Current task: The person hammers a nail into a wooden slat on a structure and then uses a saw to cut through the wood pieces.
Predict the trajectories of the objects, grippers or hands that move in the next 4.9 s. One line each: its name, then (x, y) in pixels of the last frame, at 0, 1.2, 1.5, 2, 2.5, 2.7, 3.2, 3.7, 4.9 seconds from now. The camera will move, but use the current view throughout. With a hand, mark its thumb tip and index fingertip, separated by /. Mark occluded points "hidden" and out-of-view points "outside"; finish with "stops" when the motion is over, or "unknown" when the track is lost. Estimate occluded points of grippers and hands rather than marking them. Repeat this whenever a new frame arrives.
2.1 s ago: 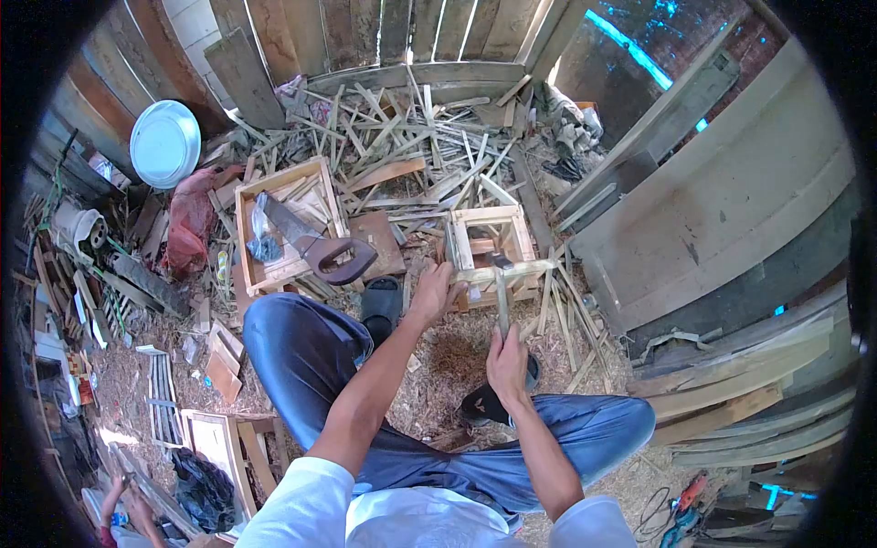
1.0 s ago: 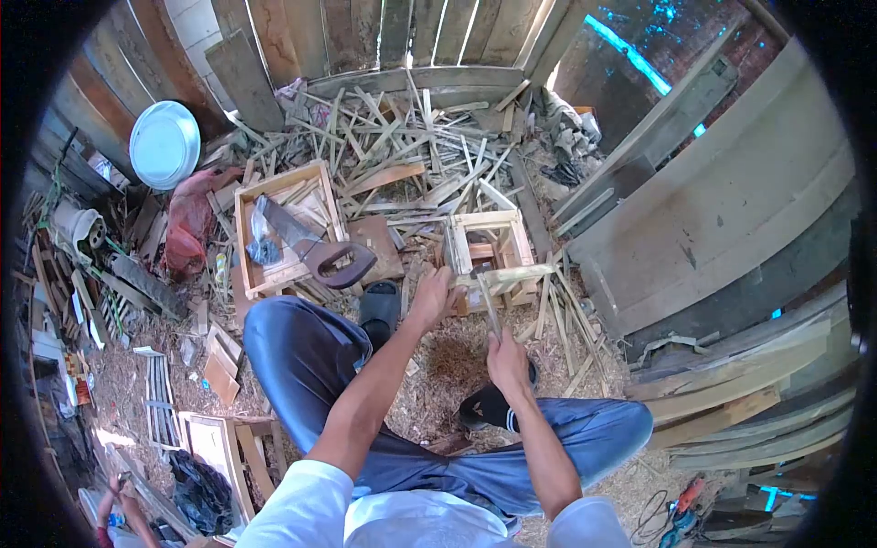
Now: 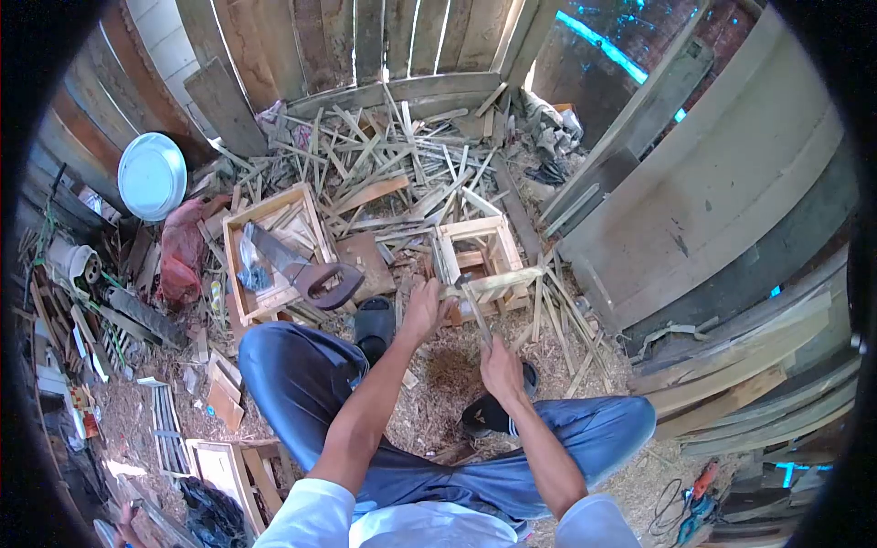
hammer with wooden handle: (478, 316) (528, 361) (521, 368) (497, 369) (473, 378) (466, 369) stops
left hand: (452, 294)/(439, 286) (428, 282)/(431, 282) (435, 283)/(437, 283) (438, 286)/(438, 283) (443, 280)/(437, 281) (445, 283)/(439, 291) (455, 296)/(444, 288) (457, 285)/(449, 269) (443, 291)/(444, 268)
right hand: (484, 339)/(495, 338) (515, 353)/(512, 358) (498, 358)/(495, 366) (487, 355)/(489, 352) (472, 362)/(479, 351) (481, 348)/(484, 340) (475, 326)/(478, 294) (486, 318)/(493, 278) (470, 319)/(479, 280)

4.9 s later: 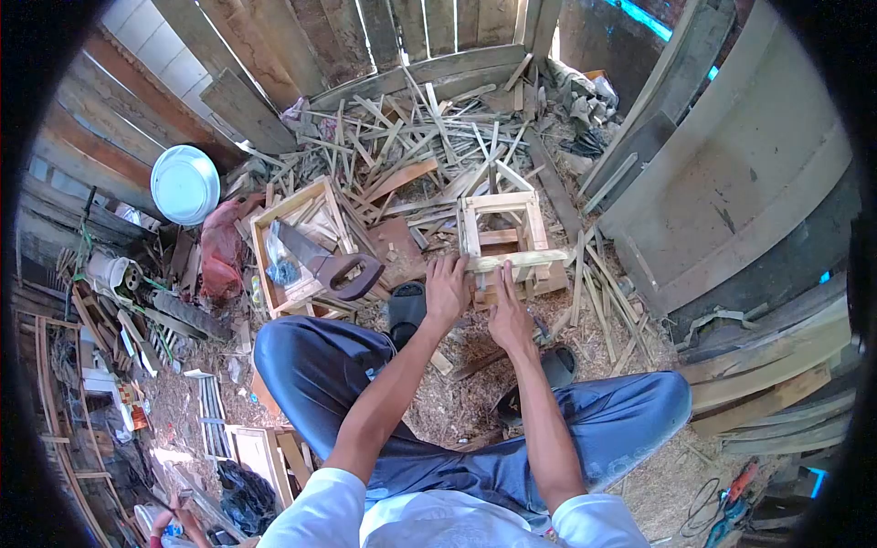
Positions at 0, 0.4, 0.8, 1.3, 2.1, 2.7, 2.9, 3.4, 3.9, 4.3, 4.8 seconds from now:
small wooden frame structure: (503, 238) (501, 239) (501, 240) (500, 237) (518, 243) (517, 246) (522, 244) (513, 241) (509, 246) stops
pale wooden slat: (515, 260) (514, 260) (513, 258) (512, 258) (543, 265) (542, 271) (547, 269) (530, 264) (525, 271) (519, 278) (519, 277)
left hand: (468, 276)/(467, 252) (468, 273)/(464, 253) (466, 272)/(463, 256) (465, 273)/(464, 258) (513, 289)/(504, 269) (510, 276)/(503, 277) (515, 278)/(503, 275) (495, 265)/(487, 262) (484, 268)/(471, 277) (467, 271)/(457, 279) (470, 275)/(463, 272)
right hand: (497, 305)/(504, 264) (495, 304)/(505, 262) (495, 305)/(505, 262) (493, 304)/(505, 261) (527, 303)/(548, 267) (525, 310)/(545, 274) (529, 306)/(547, 272) (507, 305)/(526, 271) (497, 312)/(516, 276) (481, 315)/(504, 279) (482, 317)/(505, 279)

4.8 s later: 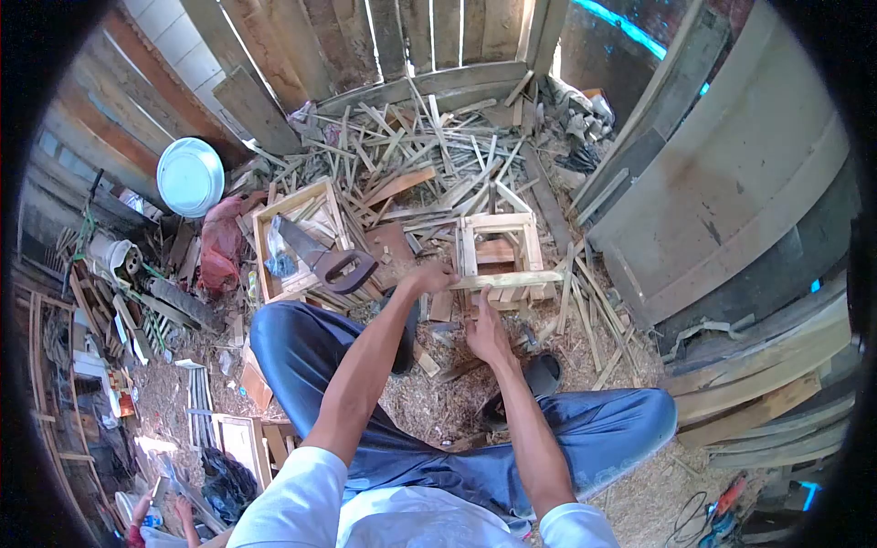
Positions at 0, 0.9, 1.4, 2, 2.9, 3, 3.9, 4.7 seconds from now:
hand saw with dark handle: (315, 253) (345, 229) (566, 326) (567, 275) (483, 305) (486, 303) (493, 291) (489, 293)
left hand: (460, 277)/(453, 275) (381, 257)/(364, 237) (543, 351)/(552, 323) (458, 286)/(449, 271) (465, 283)/(457, 277) (461, 283)/(452, 275) (470, 281)/(460, 277) (469, 283)/(460, 280)
right hand: (469, 317)/(493, 282) (439, 306)/(426, 315) (564, 325)/(552, 316) (548, 334)/(556, 328) (485, 342)/(482, 358) (487, 342)/(484, 357) (496, 333)/(493, 362) (488, 331)/(488, 358)

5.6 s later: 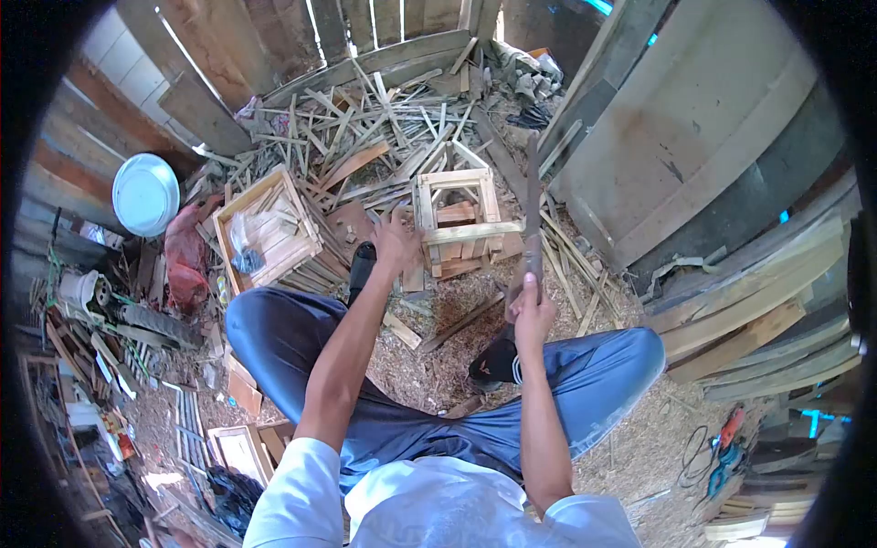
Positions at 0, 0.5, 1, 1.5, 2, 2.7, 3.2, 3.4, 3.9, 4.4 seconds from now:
hand saw with dark handle: (533, 233) (526, 251) (533, 257) (536, 247) (523, 252) (520, 238) (508, 249) (502, 244) (500, 243) (506, 249)
small wooden frame structure: (459, 215) (463, 210) (477, 216) (463, 210) (464, 209) (462, 207) stops
pale wooden slat: (471, 232) (453, 234) (460, 239) (455, 239) (455, 235) (453, 234) stops
left hand: (423, 227)/(406, 217) (490, 228)/(478, 216) (496, 237)/(484, 228) (490, 239)/(474, 225) (495, 230)/(477, 222) stops
right hand: (533, 272)/(520, 296) (525, 276)/(512, 299) (533, 278)/(522, 300) (539, 277)/(527, 299) (523, 275)/(514, 297) (524, 277)/(509, 301) (512, 283)/(508, 306) (509, 285)/(507, 308) (504, 290)/(506, 306) (512, 291)/(509, 318)

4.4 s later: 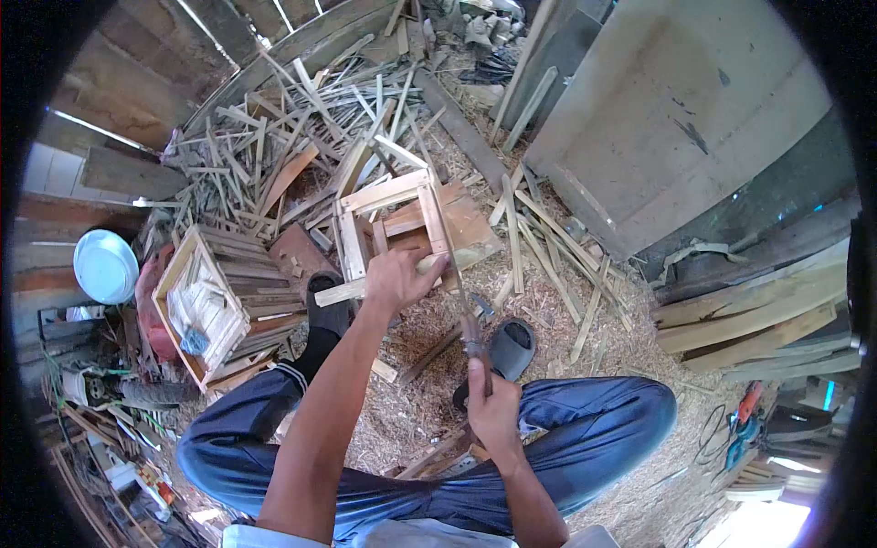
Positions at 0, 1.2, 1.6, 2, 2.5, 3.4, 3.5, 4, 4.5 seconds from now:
hand saw with dark handle: (462, 295) (468, 325) (455, 289) (456, 289) (466, 312) (468, 322) (464, 312) (464, 317) (454, 288)
right hand: (473, 361)/(475, 385) (476, 374)/(477, 393) (468, 359)/(471, 376) (466, 347)/(471, 367) (479, 383)/(482, 400) (478, 388)/(481, 404) (477, 387)/(483, 404) (468, 393)/(475, 396) (458, 356)/(465, 369)

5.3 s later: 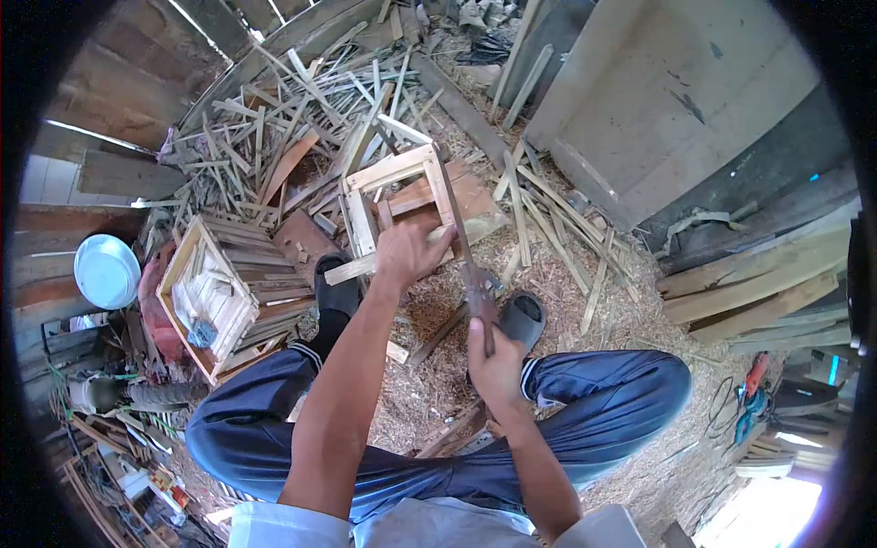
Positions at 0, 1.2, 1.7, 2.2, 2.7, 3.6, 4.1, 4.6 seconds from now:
hand saw with dark handle: (466, 258) (468, 264) (467, 272) (475, 288) (464, 260) (465, 260) (471, 287) (482, 290)
right hand: (473, 328)/(476, 337) (472, 343)/(480, 358) (467, 346)/(475, 362) (480, 359)/(482, 369) (466, 329)/(468, 344) (465, 329)/(467, 344) (471, 361)/(477, 369) (495, 355)/(496, 370)

